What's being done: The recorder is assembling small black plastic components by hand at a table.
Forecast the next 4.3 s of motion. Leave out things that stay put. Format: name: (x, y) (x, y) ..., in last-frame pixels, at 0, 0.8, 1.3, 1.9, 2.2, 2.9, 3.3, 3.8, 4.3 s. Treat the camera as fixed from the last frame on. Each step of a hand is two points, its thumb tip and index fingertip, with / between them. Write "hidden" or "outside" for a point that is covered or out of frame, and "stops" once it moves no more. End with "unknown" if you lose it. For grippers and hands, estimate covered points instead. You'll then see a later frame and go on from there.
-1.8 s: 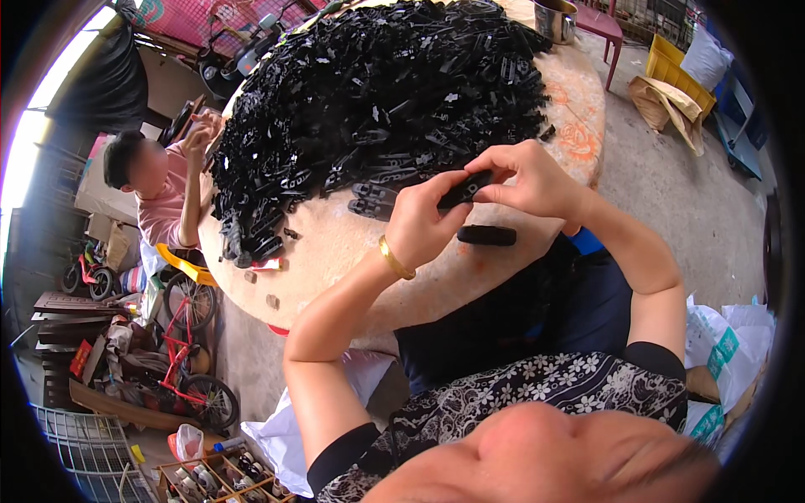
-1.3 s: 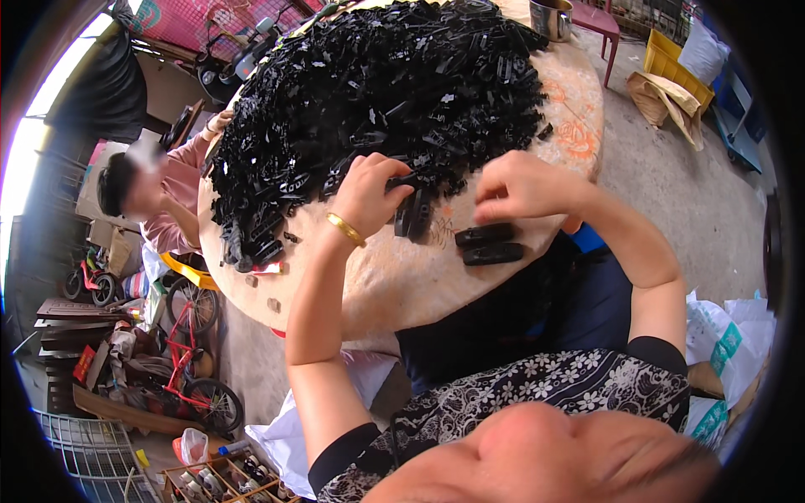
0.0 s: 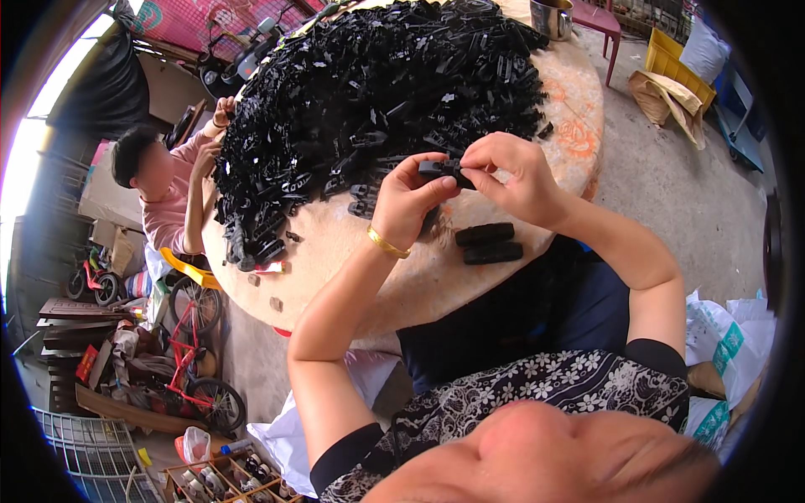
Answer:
oblong black plastic part: (445, 172) (445, 203) (455, 189) (475, 231) stops
oblong black plastic part: hidden hidden hidden (394, 179) (403, 183) (454, 171) (442, 172) (447, 171) (464, 216)
left hand: (448, 179)/(444, 157) (445, 173)/(463, 186) (461, 207)/(460, 179) (385, 180)/(388, 165) (392, 190)/(401, 173) (447, 178)/(445, 155) (444, 174)/(441, 151) (449, 183)/(440, 152) (435, 224)/(423, 198)
right hand: (468, 170)/(470, 163) (483, 197)/(465, 192) (478, 195)/(466, 174) (479, 216)/(479, 202) (460, 185)/(464, 176) (469, 175)/(469, 159) (481, 187)/(469, 174) (463, 186)/(458, 169) (454, 190)/(462, 174)

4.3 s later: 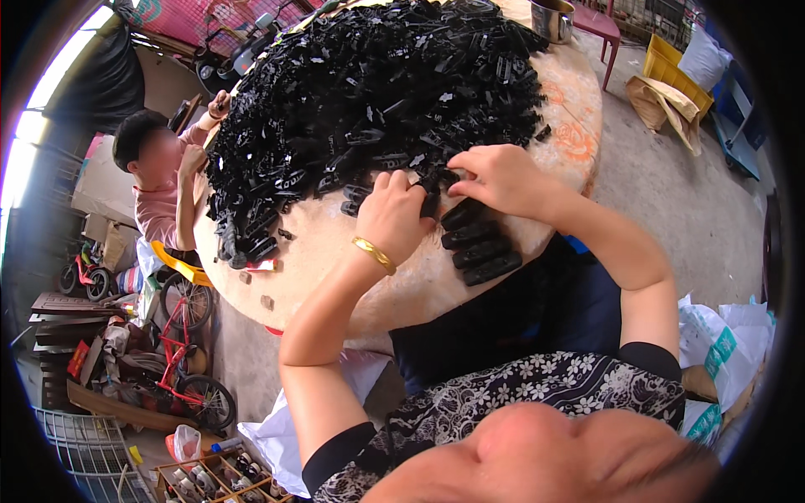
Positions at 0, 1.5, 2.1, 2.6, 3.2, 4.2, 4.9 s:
oblong black plastic part: (428, 201) (433, 175) (437, 189) (438, 181) (478, 249) stops
oblong black plastic part: hidden hidden hidden hidden (410, 186) (430, 180) (439, 193)
left hand: (429, 223)/(418, 197) (411, 151)/(432, 145) (442, 183)/(449, 177) (439, 199)/(437, 167) (413, 196)/(400, 179) (448, 186)/(445, 166) (430, 166)/(452, 178)
right hand: (450, 190)/(458, 173) (460, 177)/(455, 165) (470, 191)/(459, 175) (455, 185)/(441, 159) (457, 186)/(452, 173) (464, 184)/(460, 175) (474, 195)/(457, 186)

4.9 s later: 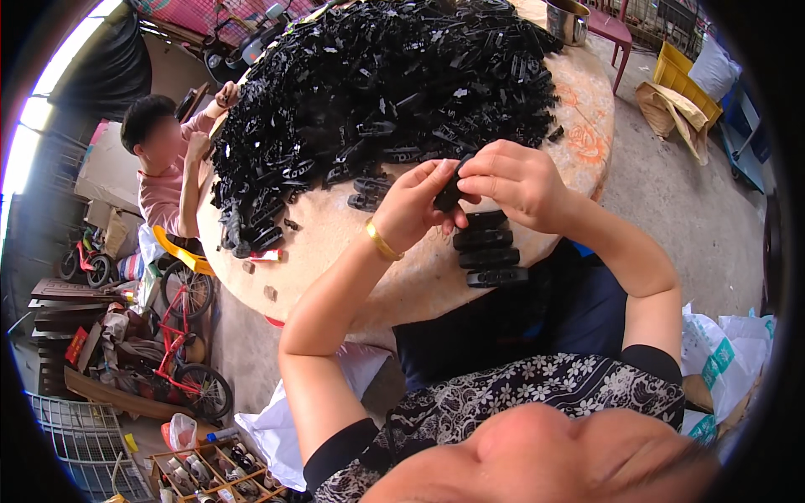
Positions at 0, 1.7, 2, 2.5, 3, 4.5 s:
oblong black plastic part: (452, 189) (483, 229) stops
oblong black plastic part: hidden (405, 144) (454, 176) (453, 164) (450, 186) (491, 248)
left hand: (443, 161)/(464, 174) (420, 156)/(401, 120) (460, 181)/(447, 160) (451, 172)/(450, 154) (440, 158)/(464, 171) (380, 200)/(380, 176)
right hand: (486, 193)/(470, 182) (476, 162)/(466, 148) (471, 172)/(471, 158) (478, 167)/(472, 158) (486, 180)/(469, 172) (454, 195)/(452, 183)

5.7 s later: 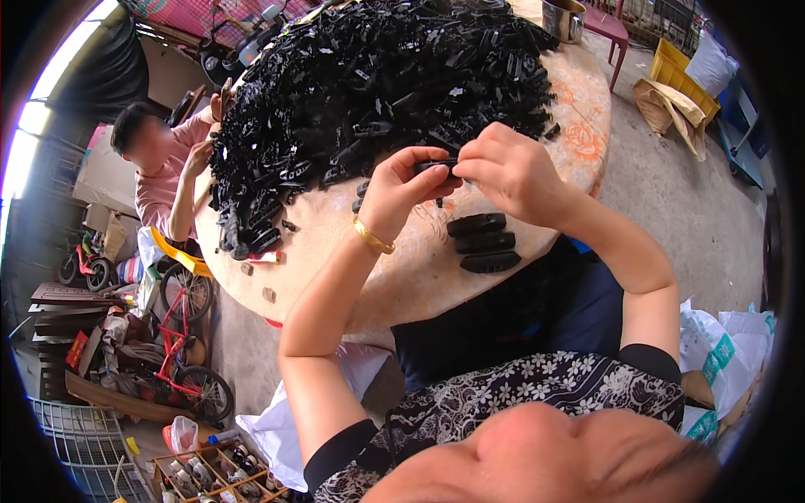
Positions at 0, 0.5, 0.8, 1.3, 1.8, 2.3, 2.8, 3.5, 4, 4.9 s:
oblong black plastic part: (436, 167) (455, 198) (475, 230) stops
oblong black plastic part: hidden hidden (400, 183) (436, 178) (453, 181) (441, 176) (450, 176) (469, 212) stops
oblong black plastic part: hidden hidden hidden hidden hidden hidden hidden (408, 161) (445, 179) (446, 186)
left hand: (443, 173)/(445, 154) (412, 206)/(413, 160) (381, 206)/(380, 178) (434, 192)/(423, 173) (458, 193)/(455, 171) (451, 180)/(447, 155) (454, 186)/(445, 157) (418, 170)/(410, 153) (457, 189)/(453, 167) (436, 164)/(458, 168)
right hand: (474, 177)/(462, 162) (468, 207)/(464, 191) (455, 205)/(447, 196) (478, 181)/(480, 174) (471, 173)/(463, 163) (477, 185)/(465, 169) (469, 194)/(467, 177) (487, 170)/(484, 164) (471, 180)/(472, 170) (477, 187)/(463, 181)

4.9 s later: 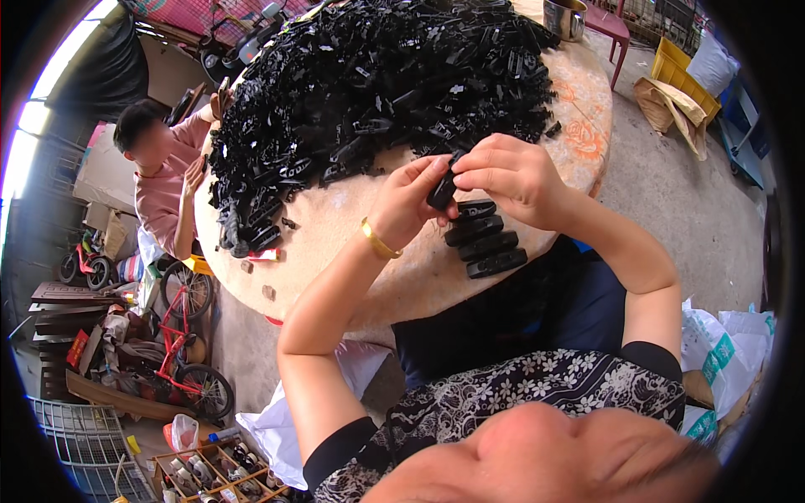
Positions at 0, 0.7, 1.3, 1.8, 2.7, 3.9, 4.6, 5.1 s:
stainless steel mug: (565, 19) (565, 19) (563, 16) (565, 10) (562, 268) (598, 282) (599, 94) (570, 59)
oblong black plastic part: (447, 184) (451, 178) (492, 209) (499, 209) hidden hidden (503, 199) (540, 238)
left hand: (437, 161)/(458, 165) (453, 196)/(453, 162) (497, 241)/(499, 191) (500, 245)/(503, 192) (487, 230)/(493, 191) (487, 230)/(497, 183) (489, 290)/(517, 219) (528, 295)/(551, 264)
right hand: (478, 185)/(463, 178) (469, 183)/(467, 154) (568, 27)/(576, 28) (576, 11)/(576, 19) (650, 334)/(638, 291) (658, 424)/(666, 360) (650, 121)/(637, 128) (599, 66)/(595, 76)

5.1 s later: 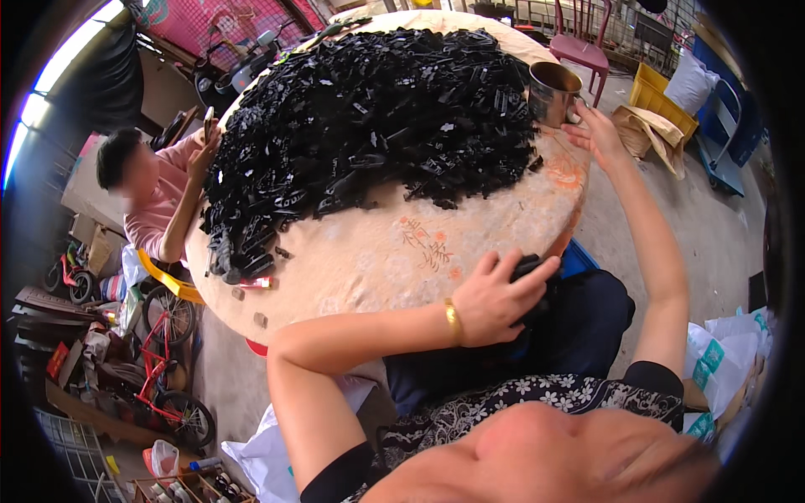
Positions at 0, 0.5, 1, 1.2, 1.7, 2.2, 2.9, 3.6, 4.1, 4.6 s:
oblong black plastic part: hidden hidden hidden hidden hidden hidden hidden hidden (395, 133) (405, 153)
heap of black plastic parts: (362, 128) (362, 128) (344, 133) (353, 125) (362, 126) (373, 127) (377, 130) (374, 121) stops
left hand: (516, 320)/(537, 289) (535, 312)/(554, 290) (378, 183)/(332, 156) (385, 150)/(346, 132) (362, 99)/(342, 92) (400, 74)/(373, 53) (433, 239)/(436, 175) (459, 154)/(427, 92) (393, 144)/(397, 130) (400, 150)/(399, 139)
right hand: (579, 100)/(575, 109) (504, 134)/(508, 108) (396, 100)/(417, 59) (381, 94)/(402, 59) (389, 102)/(403, 76) (363, 158)/(357, 137) (487, 217)/(486, 147) (468, 97)/(463, 66) (495, 200)/(496, 178) (480, 230)/(480, 224)

